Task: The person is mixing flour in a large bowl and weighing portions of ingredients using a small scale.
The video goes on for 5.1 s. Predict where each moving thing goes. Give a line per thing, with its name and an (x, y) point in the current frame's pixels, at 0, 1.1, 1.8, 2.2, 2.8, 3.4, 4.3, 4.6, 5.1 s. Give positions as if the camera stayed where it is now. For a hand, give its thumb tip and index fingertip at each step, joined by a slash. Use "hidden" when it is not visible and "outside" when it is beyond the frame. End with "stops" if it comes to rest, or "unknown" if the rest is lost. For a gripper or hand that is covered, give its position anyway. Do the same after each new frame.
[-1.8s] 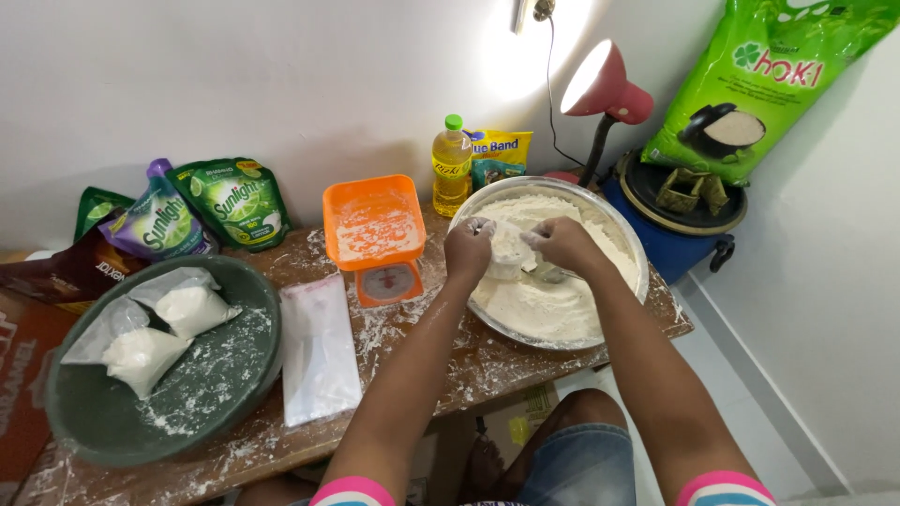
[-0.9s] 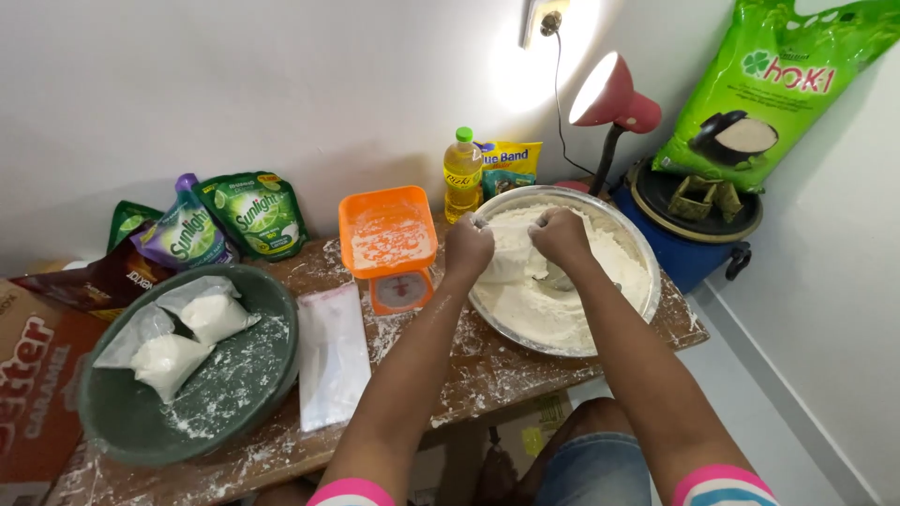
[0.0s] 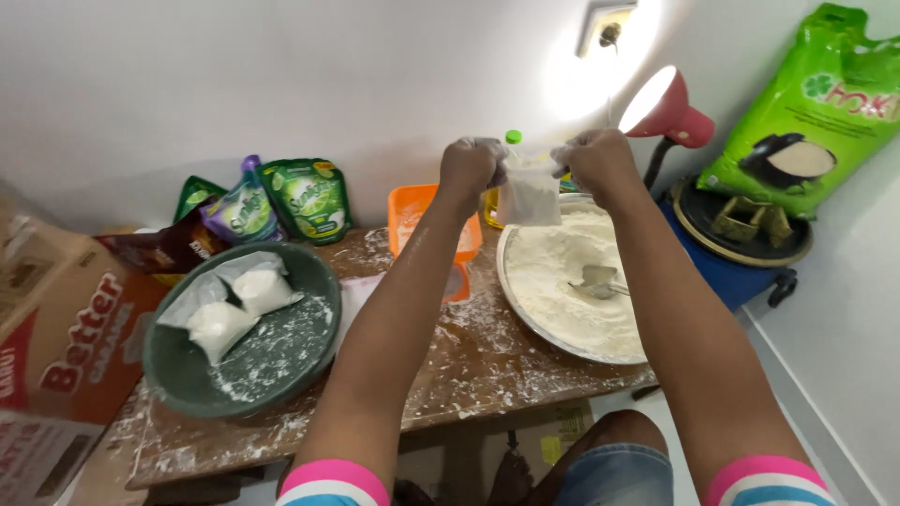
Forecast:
clear plastic bag of flour: (530, 188) (430, 197) (429, 197) (429, 196) (431, 202) (431, 225) (429, 192) (440, 216) (439, 291)
left hand: (503, 146)/(502, 149) (401, 175)/(402, 174) (405, 174)/(402, 177) (402, 173)/(402, 176) (381, 208)/(387, 219) (413, 225)/(413, 227) (407, 163)/(411, 163) (412, 188)/(421, 190) (401, 253)/(407, 246)
right hand: (561, 147)/(561, 152) (457, 165)/(452, 166) (451, 167)/(451, 167) (448, 168)/(452, 168) (476, 190)/(481, 194) (452, 205)/(455, 204) (452, 150)/(455, 150) (459, 163)/(463, 172) (459, 233)/(456, 237)

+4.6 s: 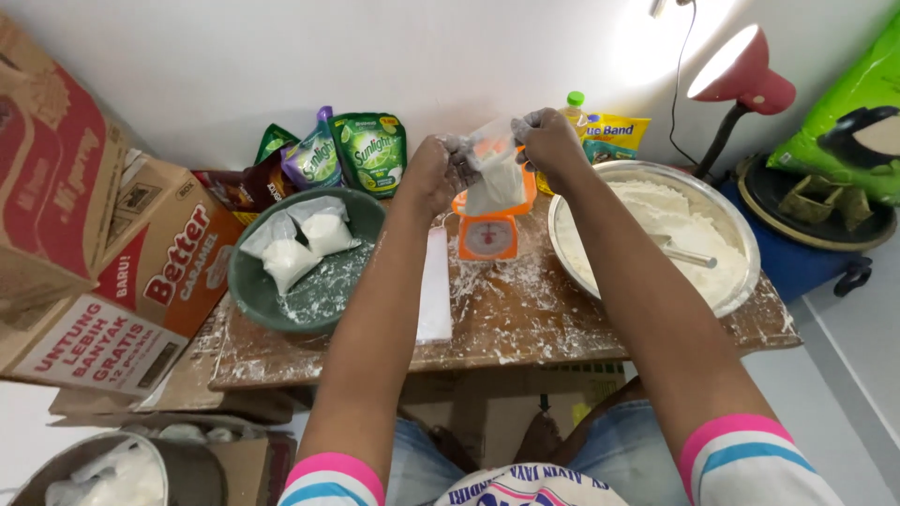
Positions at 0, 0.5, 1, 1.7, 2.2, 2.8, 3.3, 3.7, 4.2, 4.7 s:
clear plastic bag of flour: (494, 173) (487, 245) (476, 301) (482, 319) (476, 323) (484, 318) stops
left hand: (468, 144)/(477, 148) (454, 205)/(460, 200) (456, 277)/(462, 275) (462, 304)/(462, 290) (451, 307)/(447, 292) (456, 303)/(451, 287) (453, 296)/(457, 296) (456, 285)/(457, 283) (456, 291)/(456, 267) (480, 308)/(461, 282)
right hand: (518, 120)/(520, 130) (512, 191)/(507, 195) (497, 273)/(501, 265) (498, 290)/(499, 287) (494, 309)/(496, 302) (512, 303)/(514, 299) (509, 305)/(517, 292) (512, 296)/(518, 288) (523, 277)/(531, 273) (516, 314)/(520, 277)

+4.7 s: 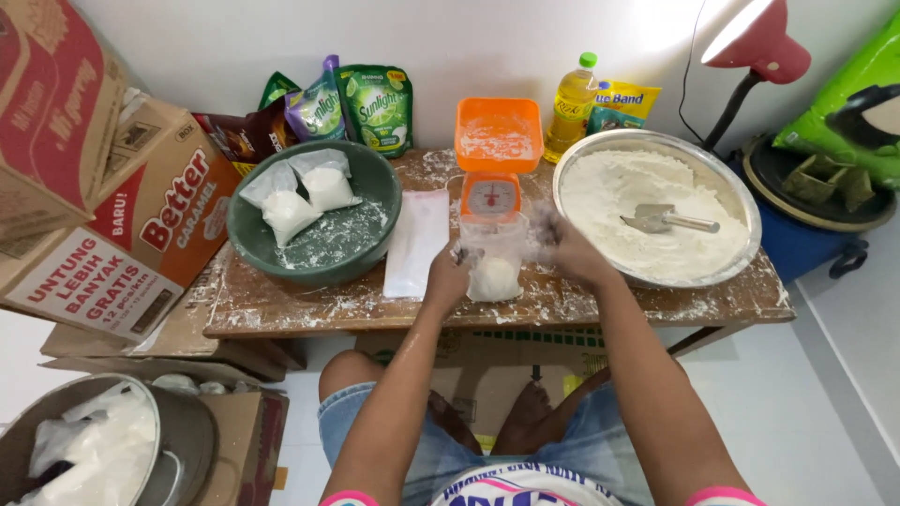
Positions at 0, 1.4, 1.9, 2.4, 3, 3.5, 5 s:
clear plastic bag of flour: (494, 267) (499, 273) (500, 280) (498, 278) (496, 274) (495, 272) (370, 200)
left hand: (484, 257)/(465, 234) (474, 275)/(473, 267) (491, 279)/(492, 256) (471, 281)/(483, 263) (475, 257)/(475, 250) (469, 252)/(471, 250) (336, 169)/(332, 169)
right hand: (520, 260)/(526, 227) (524, 253)/(531, 255) (520, 272)/(520, 271) (524, 272)/(522, 268) (523, 261)/(519, 261) (518, 258)/(517, 260) (400, 217)/(405, 213)

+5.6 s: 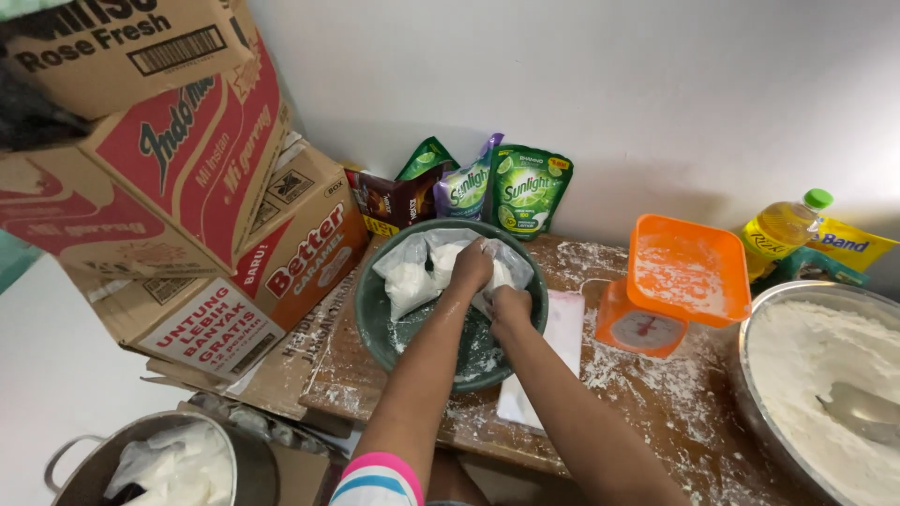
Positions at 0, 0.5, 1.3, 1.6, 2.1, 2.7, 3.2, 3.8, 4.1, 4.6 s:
empty clear plastic bag: hidden hidden (553, 345) (555, 342) (551, 342) (548, 351) (546, 358) (559, 360) (529, 336) (522, 333)
left hand: (486, 249)/(482, 239) (490, 284)/(481, 270) (543, 412)/(540, 392) (528, 402)/(526, 372) (528, 392)/(521, 372) (555, 397)/(535, 371) (562, 367)/(556, 357) (562, 364)/(563, 342) (491, 351)/(467, 327) (477, 336)/(451, 317)
right hand: (495, 290)/(507, 294) (499, 304)/(498, 302) (550, 393)/(545, 381) (536, 379)/(540, 356) (549, 376)/(543, 367) (578, 355)/(571, 346) (566, 355)/(562, 360) (584, 346)/(575, 352) (595, 337)/(593, 336) (585, 335)/(578, 330)

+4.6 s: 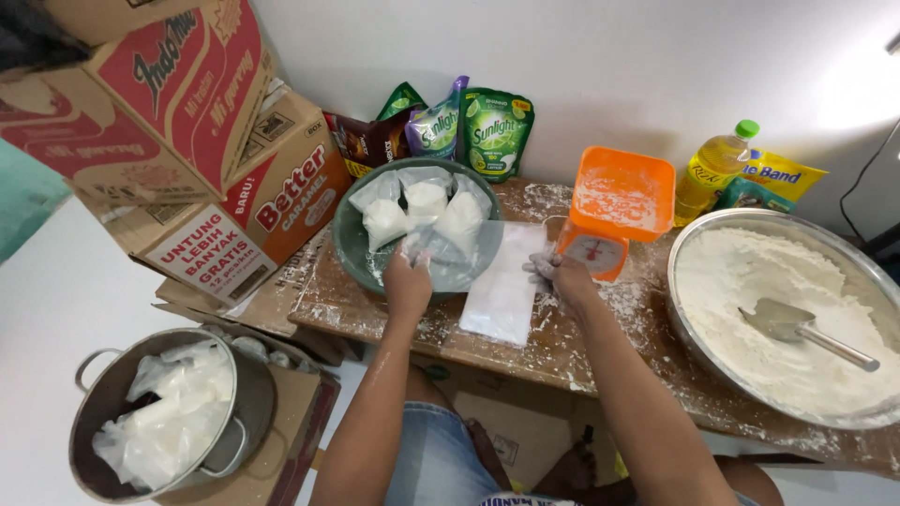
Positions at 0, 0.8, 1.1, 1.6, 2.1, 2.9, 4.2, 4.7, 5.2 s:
empty clear plastic bag: (478, 256) (476, 259) (481, 258) (517, 237) (582, 273) (607, 300) (589, 299) (593, 297) (588, 307)
left hand: (427, 247)/(409, 235) (419, 243)/(412, 235) (457, 246)/(430, 223) (548, 251)/(516, 233) (578, 272)/(576, 264) (604, 286)/(602, 284) (589, 299)/(572, 277) (569, 301)/(562, 278) (580, 270)/(588, 273)
right hand: (537, 261)/(533, 258) (536, 259)/(534, 262) (529, 254)/(530, 258) (528, 258)/(534, 253) (595, 266)/(596, 267) (626, 292)/(628, 277) (592, 301)/(604, 297) (614, 297)/(620, 296) (618, 296)/(617, 295)

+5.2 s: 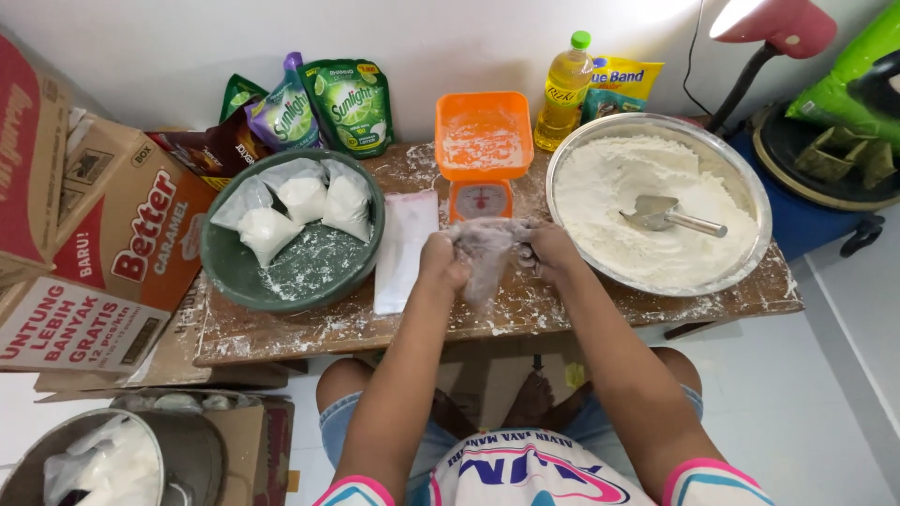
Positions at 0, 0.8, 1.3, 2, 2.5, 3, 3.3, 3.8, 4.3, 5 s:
empty clear plastic bag: (488, 252) (482, 231) (490, 248) (488, 234) (490, 220) (534, 205) (585, 198) (648, 189) (634, 184) (626, 185)
left hand: (465, 220)/(477, 220) (453, 249)/(449, 246) (465, 269)/(468, 266) (474, 245)/(465, 233) (461, 237)/(455, 226) (515, 233)/(509, 219) (573, 207)/(554, 195) (615, 192)/(617, 171) (603, 192)/(607, 173) (598, 191)/(595, 168)
right hand: (512, 233)/(511, 232) (510, 239)/(515, 232) (514, 255)/(520, 250) (513, 228)/(506, 219) (516, 231)/(527, 216) (563, 213)/(564, 202) (623, 196)/(622, 181) (670, 209)/(675, 186) (662, 199)/(664, 178) (652, 181)/(666, 169)

